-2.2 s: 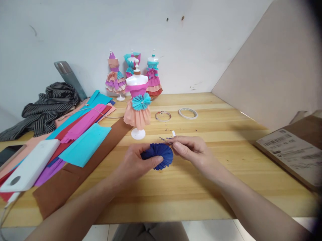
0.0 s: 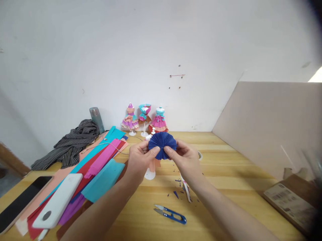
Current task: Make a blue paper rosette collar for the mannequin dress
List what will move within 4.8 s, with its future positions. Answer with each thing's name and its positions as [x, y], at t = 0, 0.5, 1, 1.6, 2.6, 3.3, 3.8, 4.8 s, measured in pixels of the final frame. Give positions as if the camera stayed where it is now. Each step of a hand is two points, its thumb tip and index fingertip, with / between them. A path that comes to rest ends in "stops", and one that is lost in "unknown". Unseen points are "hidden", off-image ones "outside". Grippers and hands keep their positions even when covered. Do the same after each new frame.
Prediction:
blue pleated paper rosette: [162, 145] [167, 138] [158, 127] [154, 129] [154, 127] [149, 127] [144, 125] [128, 119]
left hand: [164, 148]/[162, 145] [158, 144]/[154, 136] [148, 133]/[148, 135] [152, 136]/[154, 134] [146, 131]/[143, 128] [153, 128]/[151, 126] [148, 125]/[146, 123] [132, 117]/[129, 114]
right hand: [163, 147]/[163, 145] [166, 142]/[168, 139] [157, 131]/[157, 128] [154, 137]/[152, 132] [155, 130]/[155, 129] [150, 127]/[152, 128] [170, 147]/[167, 148] [167, 153]/[167, 150]

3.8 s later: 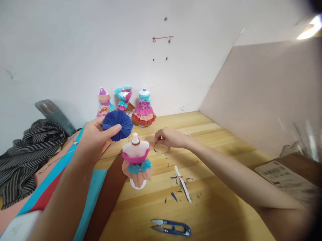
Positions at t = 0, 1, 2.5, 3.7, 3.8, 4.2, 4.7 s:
blue pleated paper rosette: [118, 125] [51, 141] [162, 215] [96, 183] [89, 189] hidden outside
left hand: [125, 125]/[121, 120] [56, 137]/[52, 124] [169, 200]/[168, 177] [110, 174]/[110, 154] [108, 179]/[107, 156] outside/[145, 212] [135, 238]/[147, 218]
right hand: [159, 141]/[157, 142] [157, 146]/[156, 142] [177, 187]/[165, 186] [166, 139]/[163, 139] [167, 144]/[164, 145] [172, 182]/[171, 185] [186, 172]/[183, 177]

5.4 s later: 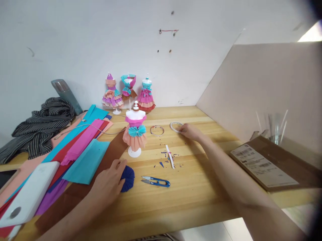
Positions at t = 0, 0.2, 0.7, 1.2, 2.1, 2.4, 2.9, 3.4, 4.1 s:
blue pleated paper rosette: [127, 179] [126, 179] [124, 177] [121, 175] stops
blue thread snips: [156, 181] [156, 181] [156, 181] [156, 181] [156, 181] [156, 181] [154, 182] [182, 179] [184, 163]
white tape roll: [177, 127] [177, 126] [181, 141] [186, 154] [181, 159] [181, 160] [177, 144] [171, 137] [180, 141]
left hand: [120, 177]/[126, 161] [118, 177]/[123, 168] [155, 165]/[161, 164] [157, 149]/[163, 143] [160, 155]/[162, 162] [169, 159]/[164, 165] [165, 150]/[163, 158] [170, 149]/[164, 155] [174, 155]/[168, 161]
right hand: [177, 131]/[178, 129] [178, 128]/[180, 130] [192, 146]/[191, 150] [204, 158]/[201, 161] [200, 160]/[192, 160] [197, 158]/[190, 158] [161, 177]/[158, 167] [180, 181]/[185, 185] [183, 156]/[183, 172]

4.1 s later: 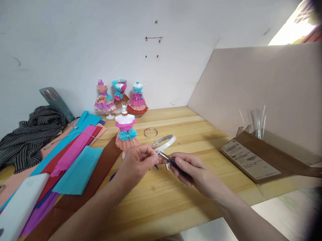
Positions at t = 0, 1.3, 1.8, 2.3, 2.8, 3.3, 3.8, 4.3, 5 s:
blue pleated paper rosette: [113, 177] [113, 177] [113, 177] [113, 177] [113, 177] [113, 177] [113, 177] [119, 163] [140, 117]
blue thread snips: [174, 164] [176, 167] [165, 188] [156, 198] stops
white tape roll: [164, 143] [165, 145] [159, 136] [162, 144] [168, 154] [169, 136] [155, 143] [155, 143] hidden
small piece of white tape: hidden hidden hidden hidden hidden [128, 160] [109, 182] [114, 171] [128, 140]
left hand: [163, 156]/[158, 163] [166, 158]/[165, 164] [160, 152]/[159, 157] [159, 159]/[161, 167] [160, 163]/[160, 173] [129, 161]/[128, 167] [110, 183]/[108, 190] [104, 176]/[102, 181] [125, 137]/[127, 144]
right hand: [172, 157]/[173, 173] [172, 162]/[168, 169] [161, 190]/[155, 181] [184, 152]/[176, 138] [182, 160]/[177, 164] [180, 140]/[174, 141] [141, 169]/[136, 171] unknown

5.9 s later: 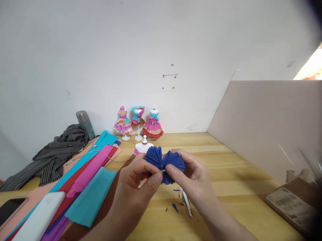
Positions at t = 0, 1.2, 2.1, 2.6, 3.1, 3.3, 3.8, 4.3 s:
blue pleated paper rosette: [165, 165] [156, 170] [154, 169] [169, 156] [179, 148] [164, 165] [154, 174] [159, 180]
small piece of white tape: [162, 171] [160, 178] [158, 176] [154, 174] [155, 177] [161, 189] [157, 176] [165, 181]
left hand: [163, 174]/[161, 182] [155, 177]/[156, 187] [155, 175]/[153, 183] [154, 177]/[153, 183] [154, 175]/[154, 181] [161, 187]/[160, 191] [158, 180]/[155, 186] [165, 183]/[160, 192]
right hand: [165, 163]/[167, 171] [173, 168]/[169, 159] [163, 172]/[162, 172] [175, 157]/[172, 154] [178, 157]/[179, 165] [166, 170]/[174, 186] [168, 181]/[167, 155] [170, 181]/[160, 176]

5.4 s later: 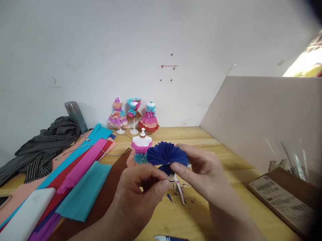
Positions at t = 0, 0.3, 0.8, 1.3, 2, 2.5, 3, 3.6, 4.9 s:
blue pleated paper rosette: [167, 159] [169, 154] [181, 194] [185, 219] [185, 219] [181, 225] [181, 219] [158, 167] [154, 167]
small piece of white tape: [171, 179] [157, 168] [151, 158] [171, 185] [175, 198] [168, 204] hidden hidden hidden
left hand: [169, 180]/[170, 189] [157, 170]/[158, 178] [150, 162]/[150, 169] [165, 186]/[168, 192] [169, 195]/[173, 203] [162, 193]/[169, 209] [159, 191]/[171, 203] [149, 170]/[153, 180] [162, 168]/[158, 155]
right hand: [169, 164]/[168, 166] [171, 157]/[170, 161] [193, 195]/[178, 189] [199, 213]/[180, 207] unknown

